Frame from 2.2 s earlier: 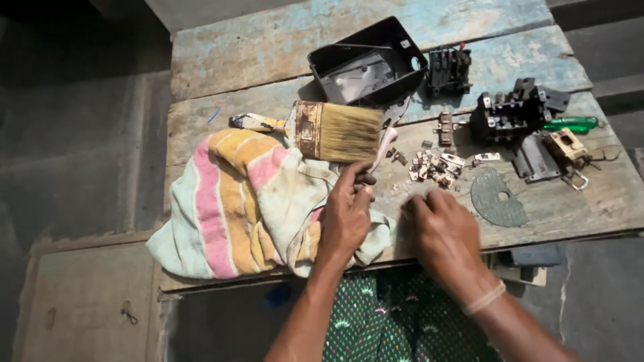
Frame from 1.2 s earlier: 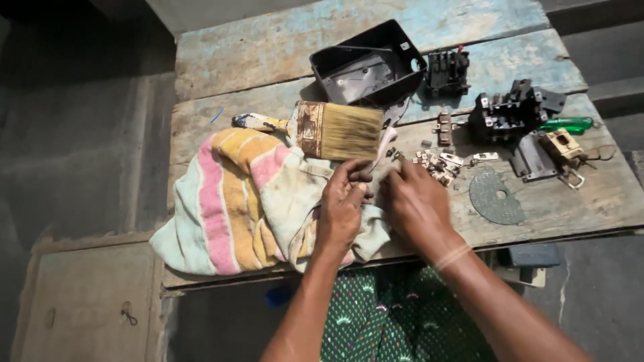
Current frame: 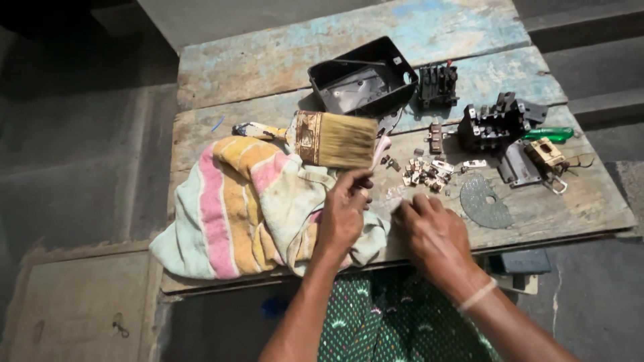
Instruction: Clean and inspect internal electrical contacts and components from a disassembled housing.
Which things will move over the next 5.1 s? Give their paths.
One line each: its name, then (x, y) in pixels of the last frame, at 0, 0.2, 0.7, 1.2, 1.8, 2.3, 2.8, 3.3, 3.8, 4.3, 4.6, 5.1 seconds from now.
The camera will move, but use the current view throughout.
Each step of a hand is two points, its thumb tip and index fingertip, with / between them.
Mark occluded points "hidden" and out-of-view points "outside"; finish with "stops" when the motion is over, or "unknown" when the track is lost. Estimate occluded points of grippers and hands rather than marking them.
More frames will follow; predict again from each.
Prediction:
brown contact carrier bar: hidden (424, 212) (410, 207) (396, 200) (398, 189) (398, 206) hidden hidden hidden hidden hidden hidden
left hand: (364, 193)/(371, 174) (406, 222)/(395, 176) (415, 245)/(400, 173) (410, 227)/(383, 165) (419, 206)/(385, 176) (363, 177)/(370, 176) (352, 173)/(364, 166) (336, 174)/(349, 162) (336, 175)/(348, 162) (340, 174)/(352, 161) (337, 174)/(353, 161) (336, 176)/(360, 162)
right hand: (403, 222)/(405, 211) (425, 206)/(417, 198) (418, 202)/(401, 193) (417, 204)/(386, 195) (406, 205)/(403, 184) (402, 212)/(414, 209) (391, 204)/(391, 184) (369, 198)/(370, 183) (368, 209)/(371, 197) (384, 224)/(387, 216) (363, 206)/(369, 199) (382, 218)/(387, 212)

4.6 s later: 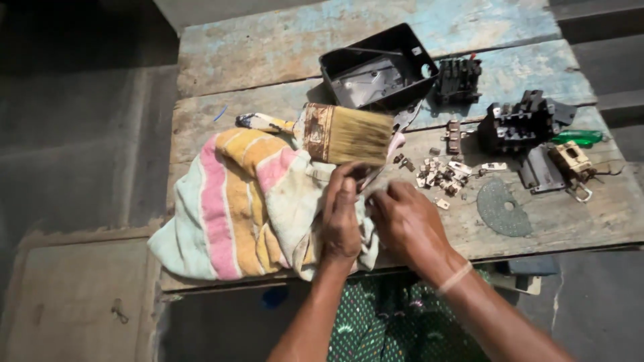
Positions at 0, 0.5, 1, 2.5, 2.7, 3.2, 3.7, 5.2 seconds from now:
brown contact carrier bar: hidden hidden hidden (422, 233) (426, 235) (445, 205) (483, 206) (499, 171)
left hand: (346, 179)/(363, 164) (346, 183)/(371, 165) (357, 190)/(380, 175) (440, 273)/(416, 189) (439, 271)/(419, 195) (433, 247)/(444, 183) (448, 241)/(441, 180) (402, 180)/(410, 173)
right hand: (371, 211)/(378, 204) (391, 225)/(397, 218) (395, 236)/(402, 226) (433, 214)/(405, 214) (440, 217)/(408, 215) (436, 215)/(422, 196) (461, 206)/(475, 180) (459, 199)/(469, 189)

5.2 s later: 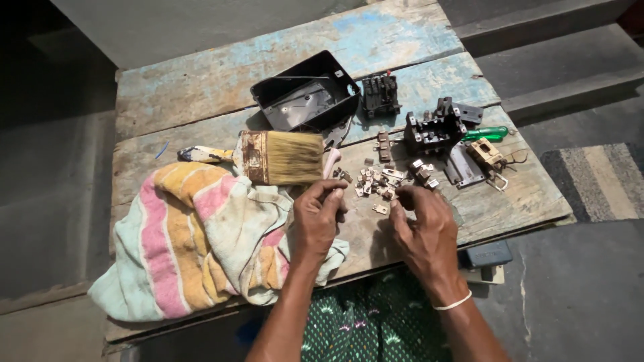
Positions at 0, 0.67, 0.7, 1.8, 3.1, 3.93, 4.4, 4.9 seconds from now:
brown contact carrier bar: (383, 147) (381, 142) (381, 142) (339, 195) (347, 189) (352, 189) stops
small metal contact strip: hidden hidden hidden hidden (409, 167) (389, 183) (371, 188) (361, 187)
left hand: (341, 194)/(348, 186) (342, 193)/(349, 185) (342, 193)/(349, 185) (337, 188)/(339, 171) (342, 201)/(345, 163) (351, 196)/(351, 165) (353, 198)/(351, 167) (353, 199)/(354, 170)
right hand: (392, 203)/(401, 194) (387, 142)/(393, 148) (387, 145)/(394, 148) (381, 196)/(377, 181) (416, 174)/(424, 173) (395, 182)/(390, 176) (374, 193)/(376, 188) (375, 186)/(369, 183)

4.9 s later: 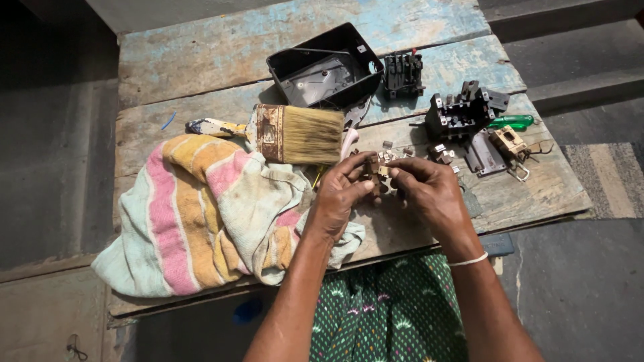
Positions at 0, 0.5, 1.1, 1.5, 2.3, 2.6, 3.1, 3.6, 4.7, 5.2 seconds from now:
wide paintbrush: (278, 133) (278, 133) (278, 133) (278, 133) (278, 133) (278, 133) (280, 136) (380, 64) (413, 146) (463, 157)
black plastic contactor housing: (458, 114) (458, 114) (458, 114) (460, 113) (403, 130) (344, 117) (234, 142) (253, 156) (294, 171) (307, 159)
brown contact carrier bar: (374, 174) (377, 174) (381, 167) (399, 171) (397, 186) (396, 192) stops
left hand: (372, 184)/(374, 153) (375, 186)/(375, 155) (376, 178)/(379, 152) (387, 178)/(393, 163) (390, 153)/(368, 125) (326, 152)/(318, 118) (214, 175)/(210, 141) (236, 185)/(235, 151) (317, 186)/(292, 159) (305, 176)/(289, 146)
right hand: (395, 171)/(388, 167) (394, 173)/(388, 171) (404, 166)/(406, 159) (439, 127)/(497, 95) (391, 166)/(435, 100) (399, 130)/(409, 97) (301, 154)/(313, 120) (403, 119)/(409, 96) (395, 153)/(458, 90) (416, 179)/(412, 135)

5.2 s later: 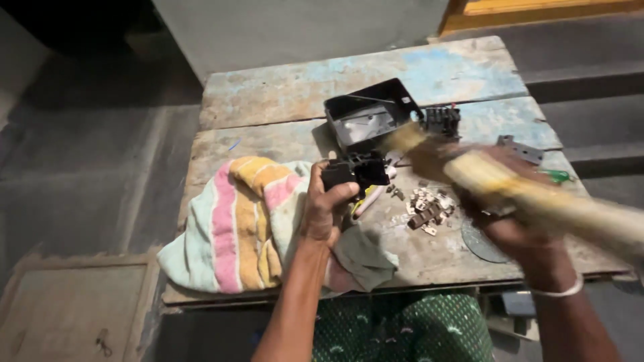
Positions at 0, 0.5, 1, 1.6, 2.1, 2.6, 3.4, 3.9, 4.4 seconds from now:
wide paintbrush: (483, 179) (492, 176) (501, 157) (430, 207) (507, 172) (528, 164) (548, 169) (516, 197) (520, 222)
black plastic contactor housing: (354, 175) (368, 176) (364, 170) (351, 176) (362, 167) (391, 168) (420, 165) (409, 175) (416, 170)
left hand: (351, 187)/(340, 164) (360, 188)/(355, 166) (364, 193)/(351, 167) (361, 191)/(349, 167) (362, 194)/(338, 145) (388, 176)/(385, 147) (412, 170)/(419, 150) (409, 159)/(416, 152) (411, 157)/(419, 154)
right hand: (443, 189)/(442, 155) (459, 184)/(460, 159) (439, 189)/(448, 168) (450, 195)/(457, 174) (469, 185)/(479, 171) (493, 180)/(506, 164) (523, 191)/(521, 177) (508, 206)/(509, 192) (495, 230)/(499, 203)

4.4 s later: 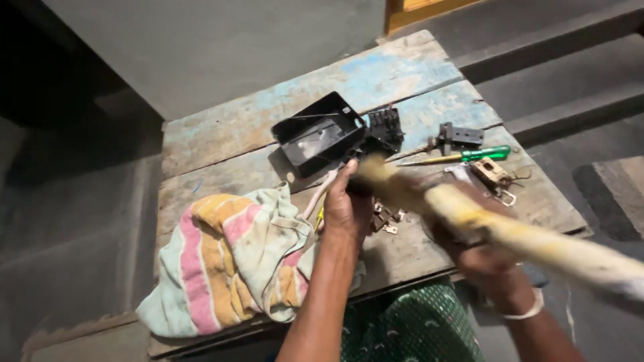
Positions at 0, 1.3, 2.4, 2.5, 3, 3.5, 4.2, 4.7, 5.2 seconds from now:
wide paintbrush: (453, 206) (430, 182) (434, 164) (432, 162) (448, 159) (441, 159) (462, 158) (407, 187) (426, 197)
black plastic contactor housing: (359, 176) (354, 189) (346, 191) (343, 192) (345, 189) (354, 184) (345, 183) (337, 198) (349, 200)
left hand: (351, 164)/(359, 160) (342, 172)/(348, 163) (335, 185)/(338, 177) (330, 185)/(334, 178) (340, 190)/(339, 170) (362, 205)/(338, 160) (353, 201)/(327, 162) (341, 193)/(329, 164) (349, 192)/(344, 167)
right hand: (429, 219)/(428, 193) (423, 189)/(425, 172) (419, 182)/(420, 175) (432, 185)/(431, 178) (414, 178)/(416, 176) (413, 180)/(417, 184) (432, 179)/(434, 172) (405, 202)/(416, 175) (408, 200)/(420, 176)

